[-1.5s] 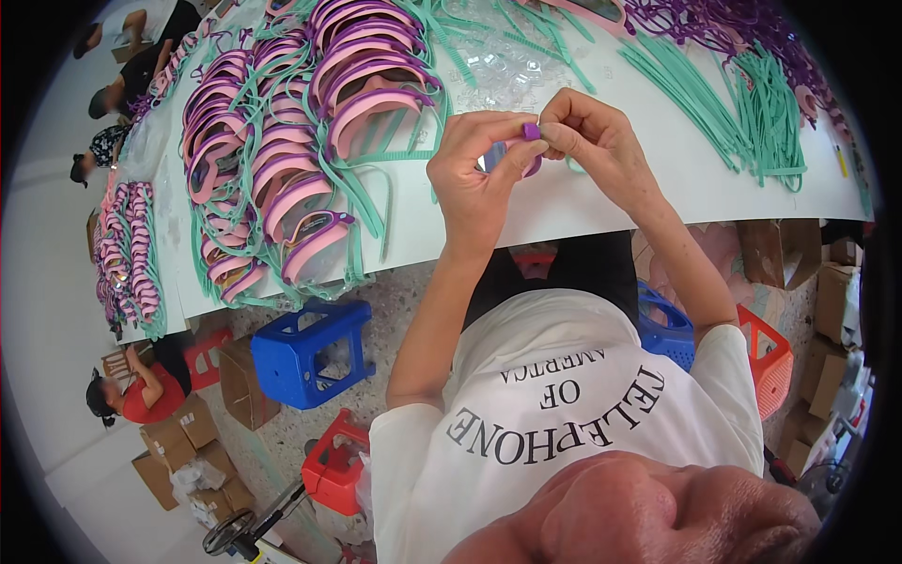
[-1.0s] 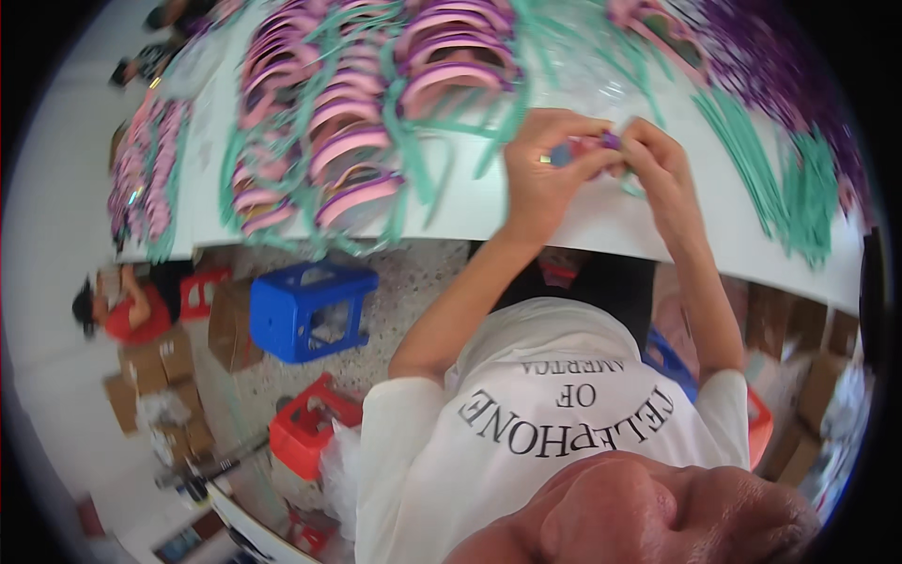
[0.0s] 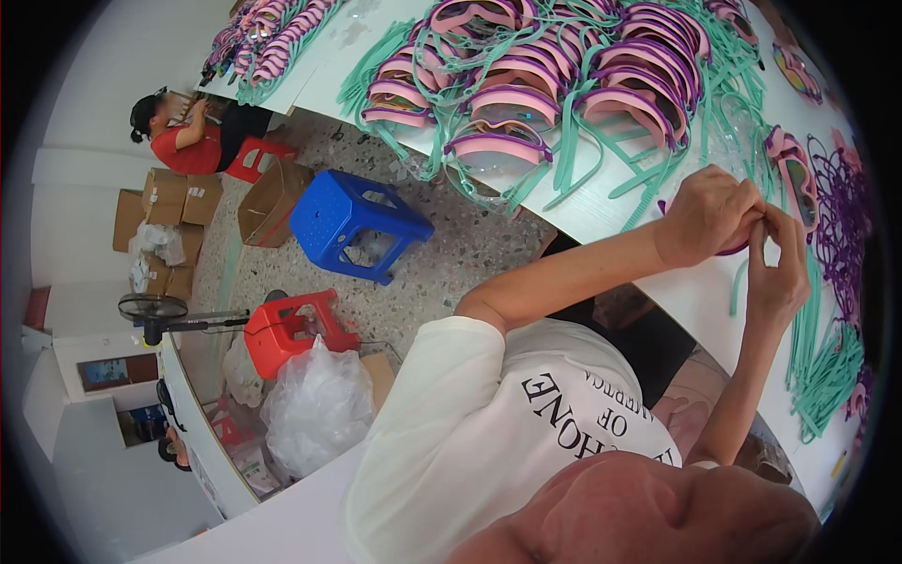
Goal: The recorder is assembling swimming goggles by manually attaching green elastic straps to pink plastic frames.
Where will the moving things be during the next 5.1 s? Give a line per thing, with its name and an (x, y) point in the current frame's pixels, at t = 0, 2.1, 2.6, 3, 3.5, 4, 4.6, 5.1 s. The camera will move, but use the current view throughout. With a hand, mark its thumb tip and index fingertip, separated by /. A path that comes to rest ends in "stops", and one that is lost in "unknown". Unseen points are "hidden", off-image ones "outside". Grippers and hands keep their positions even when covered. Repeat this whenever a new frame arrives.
pink and purple swimming goggles: (730, 240) (738, 268) (714, 223) (722, 221) (733, 241) (726, 236) (745, 261) (737, 260)
green elastic strap: (736, 286) (716, 315) (726, 313) (724, 306) (729, 291) (724, 287) (714, 296) (708, 294)
green elastic strap: hidden hidden hidden (808, 251) (786, 301) (764, 273) (755, 309) (755, 298)
left hand: (756, 216)/(752, 210) (696, 257)/(713, 264) (733, 280)/(758, 281) (745, 279)/(761, 270) (744, 259)/(754, 237) (737, 257)/(749, 237) (754, 282)/(761, 268) (746, 282)/(754, 272)
right hand: (762, 223)/(765, 209) (787, 290)/(788, 289) (807, 262)/(808, 263) (811, 269)/(812, 270) (782, 271)/(789, 270) (753, 266)/(756, 263) (768, 276)/(760, 278) (769, 280)/(773, 274)

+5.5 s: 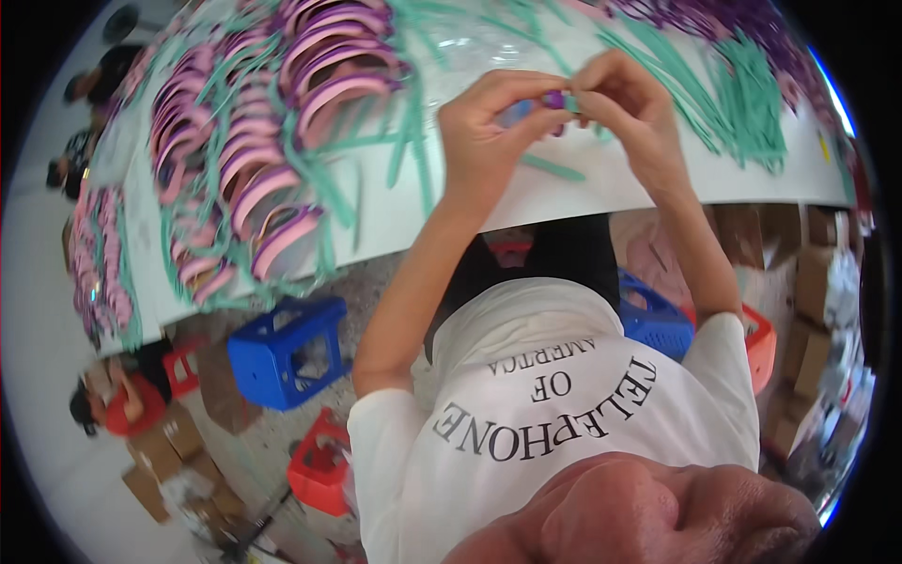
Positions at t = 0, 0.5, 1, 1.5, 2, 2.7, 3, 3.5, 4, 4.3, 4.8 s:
pink and purple swimming goggles: (533, 113) (530, 114) (508, 118) (510, 62) (575, 138) (439, 133) (440, 148) (355, 104) stops
green elastic strap: (551, 168) (553, 168) (555, 176) (570, 160) (587, 223) (510, 212) (509, 223) (431, 195) (440, 191) stops
green elastic strap: (595, 124) (592, 134) hidden hidden hidden (529, 163) (529, 176) (496, 149) stops
left hand: (555, 116)/(557, 88) (555, 113)/(554, 91) (506, 82)/(496, 83) (518, 7)/(511, 2) (576, 49)/(603, 88) (486, 140)/(462, 98) (475, 152)/(461, 113) (394, 146)/(392, 118) (443, 110)/(456, 97) (529, 43)/(540, 22) outside
right hand: (579, 100)/(583, 94) (572, 89)/(569, 84) (547, 98)/(544, 80) (574, 37)/(572, 24) (615, 50)/(620, 44) (565, 93)/(507, 128) (506, 137)/(507, 173) (502, 112)/(492, 108) outside outside outside

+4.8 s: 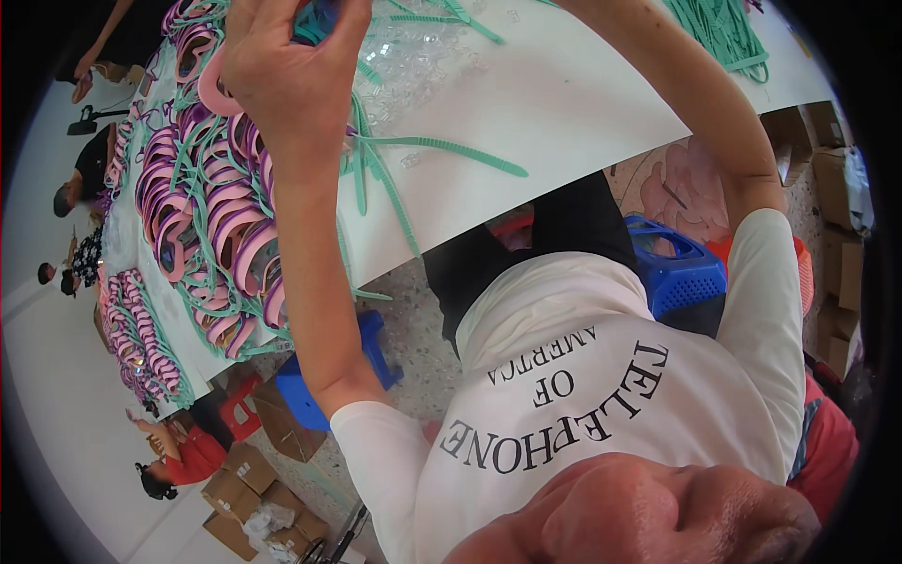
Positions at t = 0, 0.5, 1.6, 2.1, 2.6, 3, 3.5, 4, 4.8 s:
pink and purple swimming goggles: (233, 78) (192, 118) (307, 204) (325, 200) (327, 221) (321, 213) (333, 188) (341, 188) (367, 194)
green elastic strap: hidden hidden hidden hidden (295, 64) (290, 80) (337, 162) (340, 178) (430, 154)
left hand: outside (300, 18)/outside (260, 241)/(241, 223) (288, 238)/(272, 213) (273, 264)/(269, 232) (279, 250)/(264, 228) (314, 203)/(295, 190) (355, 183)/(321, 175) (399, 161)/(368, 150)
right hand: outside outside outside outside (242, 89)/(237, 96) (261, 121)/(254, 124) (324, 169)/(315, 154) (342, 175)/(335, 156) (397, 149)/(390, 129)

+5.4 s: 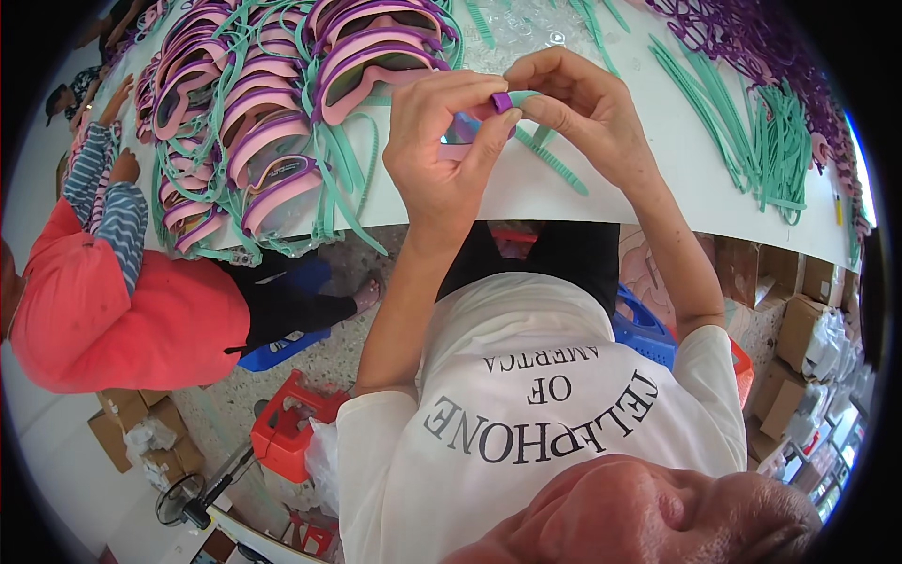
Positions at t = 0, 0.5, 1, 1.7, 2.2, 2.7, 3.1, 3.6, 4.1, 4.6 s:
pink and purple swimming goggles: (468, 124) (484, 134) (461, 130) (458, 129) (472, 135) (463, 141) (463, 133) (460, 74) (521, 95) (529, 57)
green elastic strap: (536, 110) (564, 139) (527, 112) (531, 108) (533, 106) (512, 109) hidden hidden hidden (678, 123)
left hand: (514, 117)/(499, 93) (524, 137)/(516, 107) (517, 132)/(507, 101) (488, 104)/(489, 99) (481, 106)/(487, 93) (482, 116)/(485, 102) (475, 97)/(466, 94) (349, 1)/(365, 4) outside/(554, 19) (570, 109)/(542, 9)
right hand: (523, 106)/(513, 87) (534, 118)/(525, 122) (524, 123)/(529, 111) (516, 127)/(509, 102) (518, 114)/(520, 83) (511, 116)/(508, 87) (490, 104)/(486, 82) outside outside/(684, 9) (775, 128)/(757, 118)

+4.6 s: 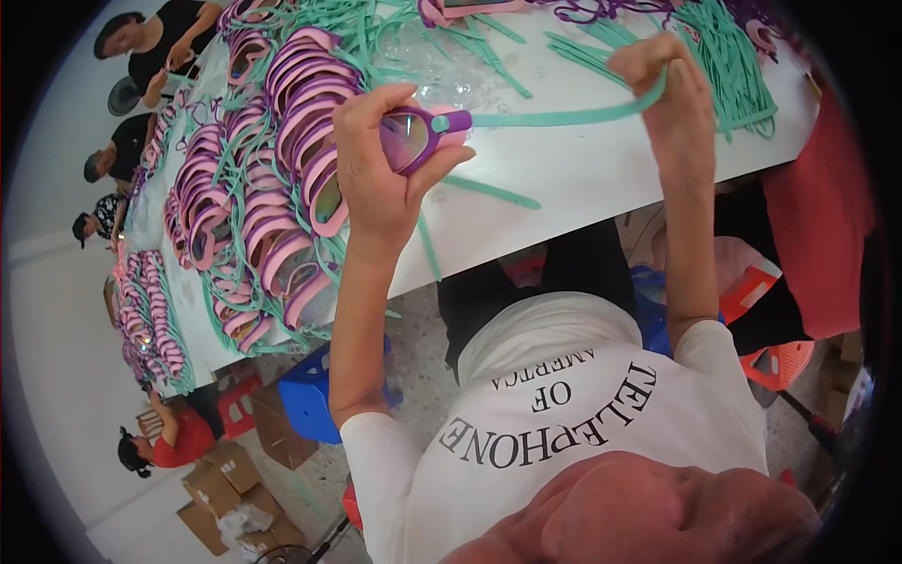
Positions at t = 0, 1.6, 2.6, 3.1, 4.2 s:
pink and purple swimming goggles: (417, 138) (536, 117) (528, 98) (543, 122) (475, 125)
green elastic strap: (567, 117) (549, 213) (540, 170) (542, 188) (503, 192)
green elastic strap: hidden (577, 58) (587, 96) (607, 127) (545, 182)
left hand: (474, 158)/(404, 97) (486, 161)/(522, 140) (525, 101)/(532, 68) (554, 130)/(561, 98) (468, 121)/(469, 93)
right hand: (671, 53)/(651, 55) (573, 47)/(578, 43) (561, 101)/(566, 112) (568, 121)/(568, 128) (501, 116)/(494, 128)

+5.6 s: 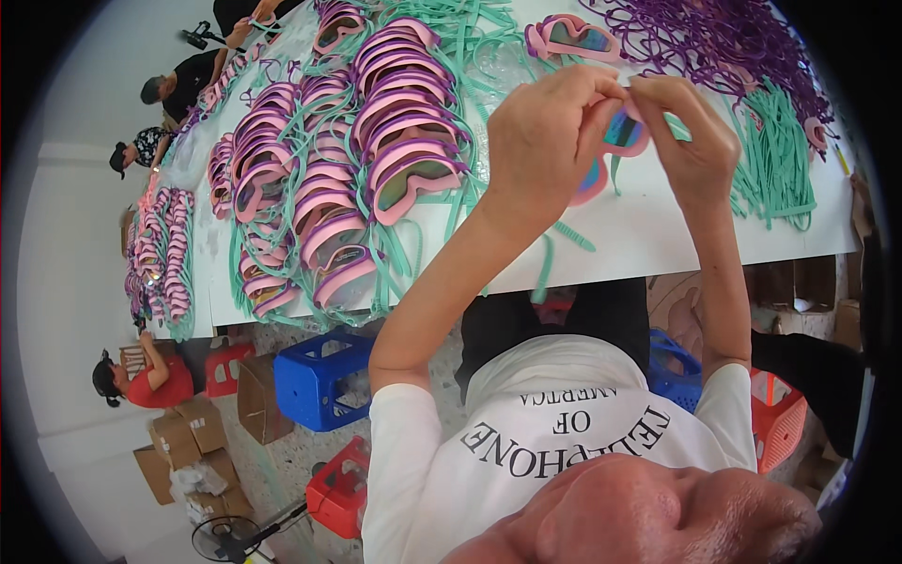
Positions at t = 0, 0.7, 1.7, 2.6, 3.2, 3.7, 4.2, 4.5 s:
pink and purple swimming goggles: (609, 144) (593, 201) (468, 192) (487, 298) (419, 153) stops
green elastic strap: (545, 268) (565, 301) (530, 268) (533, 266) (449, 217) (453, 218) stops
green elastic strap: (676, 127) (656, 125) (561, 224) (528, 318) (510, 232) (539, 243) stops
left hand: (613, 104)/(604, 93) (596, 125)/(621, 137) (464, 165)/(466, 141) (494, 304)/(487, 266) (426, 176)/(423, 164) (478, 155)/(480, 137) (568, 64)/outside (532, 31)/outside
right hand: (645, 101)/(643, 85) (680, 135)/(683, 132) (597, 139)/(525, 181) (548, 323)/(564, 333) (619, 402)/(603, 395) (611, 37)/(615, 34) (555, 15)/(569, 11) (523, 13)/(533, 9)

